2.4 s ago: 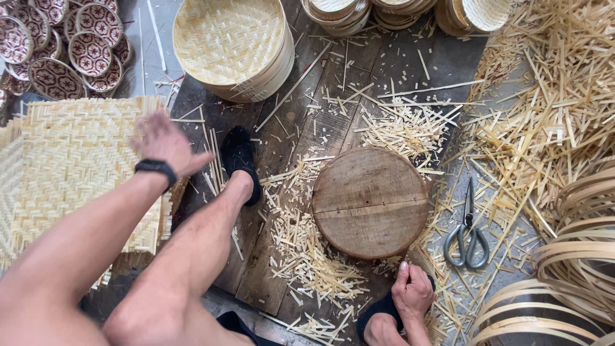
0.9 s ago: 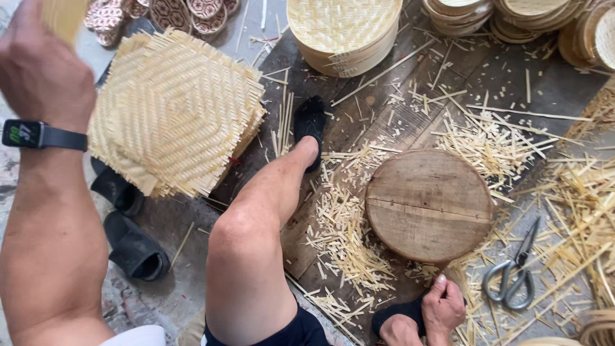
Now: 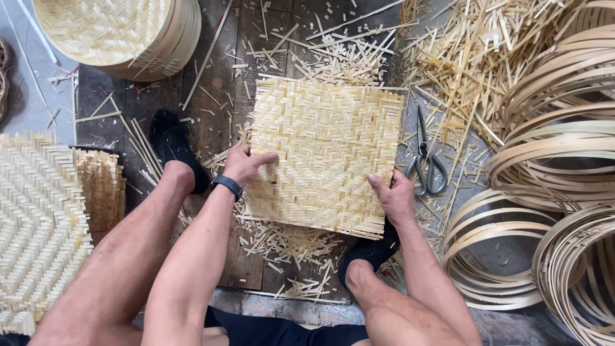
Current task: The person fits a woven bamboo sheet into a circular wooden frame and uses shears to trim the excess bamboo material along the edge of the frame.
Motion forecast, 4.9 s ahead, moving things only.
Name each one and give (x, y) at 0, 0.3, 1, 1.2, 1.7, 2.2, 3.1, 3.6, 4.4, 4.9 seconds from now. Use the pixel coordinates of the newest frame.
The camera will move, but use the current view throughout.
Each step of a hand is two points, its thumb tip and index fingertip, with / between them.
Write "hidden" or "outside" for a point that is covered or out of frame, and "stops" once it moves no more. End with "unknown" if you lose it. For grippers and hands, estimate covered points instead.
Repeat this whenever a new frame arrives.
woven bamboo sheet: (325, 156) (323, 152) (347, 145) (324, 148) stops
single bamboo hoop: hidden hidden hidden hidden hidden hidden hidden outside (356, 154) (341, 149)
bundle of bamboo hoops: (579, 274) (579, 274) (579, 274) (579, 274) (579, 274) outside outside outside stops
left hand: (273, 154)/(256, 146) (274, 155)/(260, 153) (292, 171)/(290, 180) (268, 152)/(258, 149) (297, 173)/(281, 135) (324, 200)/(312, 150) (327, 200)/(315, 153) (333, 196)/(313, 152) (266, 122)/(278, 136) (254, 123)/(263, 138)
right hand: (371, 177)/(373, 173) (347, 179)/(376, 154) (322, 190)/(327, 162) (317, 190)/(321, 161) (320, 190)/(321, 161) (561, 268)/outside outside outside (477, 125)/(442, 128) (444, 130)/(414, 128)

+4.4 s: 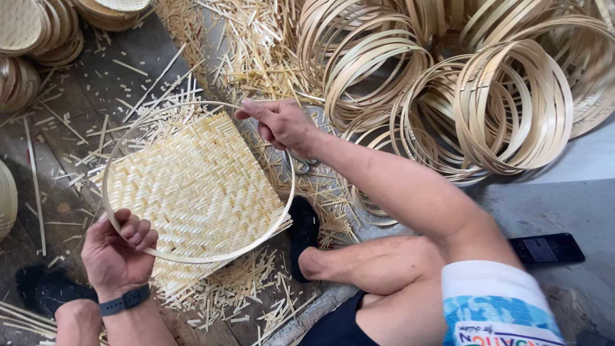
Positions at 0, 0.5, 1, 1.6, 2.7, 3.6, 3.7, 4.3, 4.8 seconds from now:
single bamboo hoop: (199, 182) (191, 188) (197, 200) (180, 159) (169, 184) (191, 199) (190, 199) (189, 203) (189, 205)
left hand: (105, 215)/(125, 218) (96, 225)/(115, 230) (103, 207)/(114, 226) (115, 233)/(141, 228) (89, 235)/(100, 226) (135, 233)/(128, 238) (133, 232)/(128, 237) (133, 234)/(129, 239) (136, 238)/(133, 245)
right hand: (247, 105)/(240, 122) (247, 123)/(234, 136) (247, 132)/(254, 155) (263, 128)/(261, 154) (236, 147)/(232, 144) (240, 168)/(242, 162) (240, 169)/(242, 163) stops

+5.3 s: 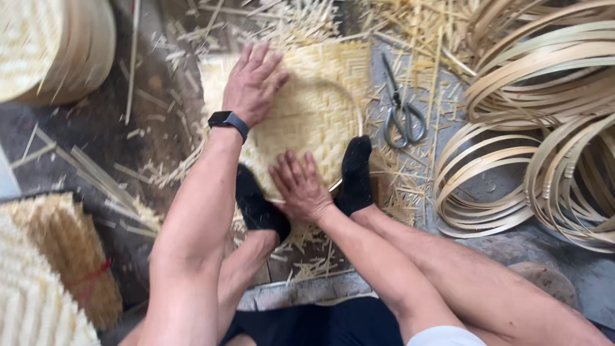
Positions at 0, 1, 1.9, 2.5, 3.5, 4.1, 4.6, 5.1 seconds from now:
woven bamboo sheet: (293, 130) (295, 132) (295, 138) (287, 138) (307, 125) (302, 140) (321, 138) (298, 146)
round wooden mold: hidden hidden hidden hidden hidden hidden (326, 133) (299, 144)
single bamboo hoop: (300, 137) (299, 129) (298, 135) (291, 134) (308, 129) (305, 141) (326, 136) (299, 145)
metal shears: (400, 109) (400, 109) (400, 109) (400, 109) (400, 109) (400, 109) (400, 109) (387, 120)
left hand: (286, 77)/(278, 59) (285, 51)/(271, 68) (254, 52)/(255, 52) (236, 96)/(240, 107) (260, 129)/(241, 122) (233, 128)/(244, 131) (224, 121)/(258, 125) (329, 115)/(273, 115)
right hand: (276, 202)/(271, 165) (308, 48)/(307, 50) (255, 60)/(261, 59) (240, 88)/(276, 92) (462, 161)/(481, 154) (376, 116)/(362, 127) (413, 110)/(382, 107) (390, 147)/(405, 129)

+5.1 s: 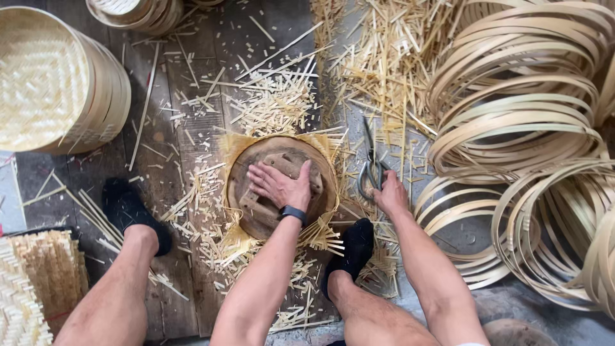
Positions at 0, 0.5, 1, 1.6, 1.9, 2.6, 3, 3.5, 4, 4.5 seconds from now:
woven bamboo sheet: (281, 190) (277, 191) (277, 191) (274, 192) (274, 196) stops
round wooden mold: (281, 188) (278, 188) (277, 189) (275, 191) (275, 194) (273, 196) stops
single bamboo hoop: (281, 189) (278, 189) (277, 190) (275, 191) (275, 194) (273, 196) stops
metal shears: (371, 165) (364, 202) (350, 187) (332, 169) (336, 173) (325, 166) (325, 176) (323, 171) (321, 175) (320, 170)
left hand: (308, 163)/(258, 163) (312, 201)/(300, 165) (308, 207)/(302, 169) (298, 219)/(305, 181) (290, 229)/(308, 195) (306, 214)/(280, 183) (300, 225)/(286, 186) (289, 235)/(288, 192) (310, 190)/(264, 169) (307, 205)/(275, 168)
right hand: (374, 191)/(387, 174) (356, 209)/(373, 198) (348, 192)/(364, 184) (341, 180)/(353, 171) (347, 183)/(363, 178) (340, 175)/(347, 168) (336, 172)/(346, 163) (332, 175)/(345, 168) (332, 179)/(343, 177) (335, 177)/(340, 177)

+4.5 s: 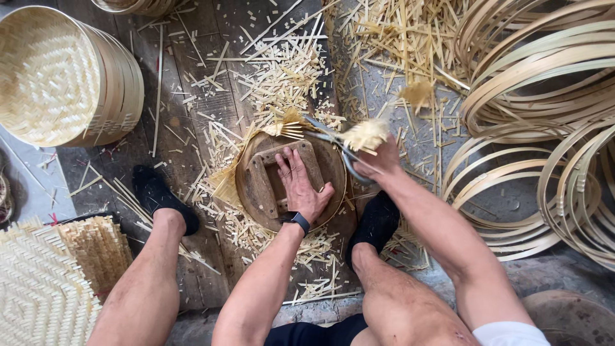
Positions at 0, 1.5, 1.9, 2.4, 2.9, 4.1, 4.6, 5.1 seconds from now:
woven bamboo sheet: (290, 181) (290, 173) (289, 169) (290, 168) (293, 171) stops
metal shears: (343, 146) (344, 140) (340, 134) (343, 136) (354, 144) (361, 145) (385, 109) (423, 179)
left hand: (329, 185)/(292, 149) (337, 177)/(294, 156) (336, 189)/(301, 155) (327, 202)/(309, 160) (311, 217)/(312, 170) (290, 213)/(312, 184) (292, 216)/(312, 184) (300, 216)/(316, 185)
right hand: (360, 153)/(365, 152) (363, 152)/(371, 139) (362, 147)/(370, 129) (354, 141)/(369, 128) (361, 148)/(371, 140) (378, 154)/(382, 142) (383, 104)/(392, 107) (426, 189)/(441, 189)

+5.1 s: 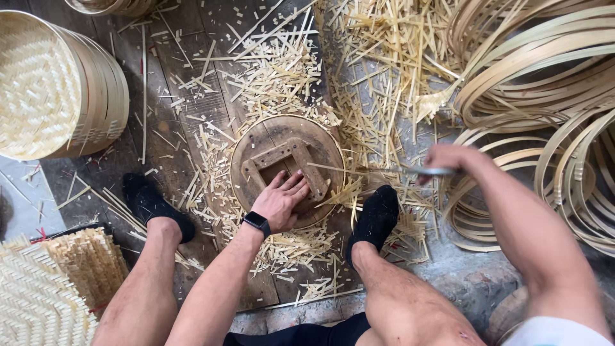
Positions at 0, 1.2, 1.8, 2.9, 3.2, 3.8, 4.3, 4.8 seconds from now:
woven bamboo sheet: (287, 171) (287, 172) (288, 169) (291, 160) (294, 148) (283, 151) (255, 136) (235, 143)
round wooden mold: (287, 171) (290, 174) (288, 169) (292, 160) (295, 148) (284, 148) (307, 176) (326, 163)
single bamboo hoop: (287, 171) (287, 172) (288, 169) (291, 160) (294, 148) (283, 151) (257, 139) (235, 143)
metal shears: (415, 172) (399, 136) stops
left hand: (293, 215)/(307, 183) (329, 132)/(319, 126) (274, 109)/(264, 121) (246, 189)/(247, 194) (281, 202)/(283, 204) (248, 182)/(245, 184) (243, 183)/(225, 160) (144, 147)/(163, 163)
right hand: (419, 182)/(434, 181) (339, 175)/(343, 172) (340, 178)/(347, 176) (343, 168)/(348, 162) (349, 171)/(352, 171) (295, 170)/(302, 147) (371, 164)/(338, 131) (353, 172)/(328, 174)

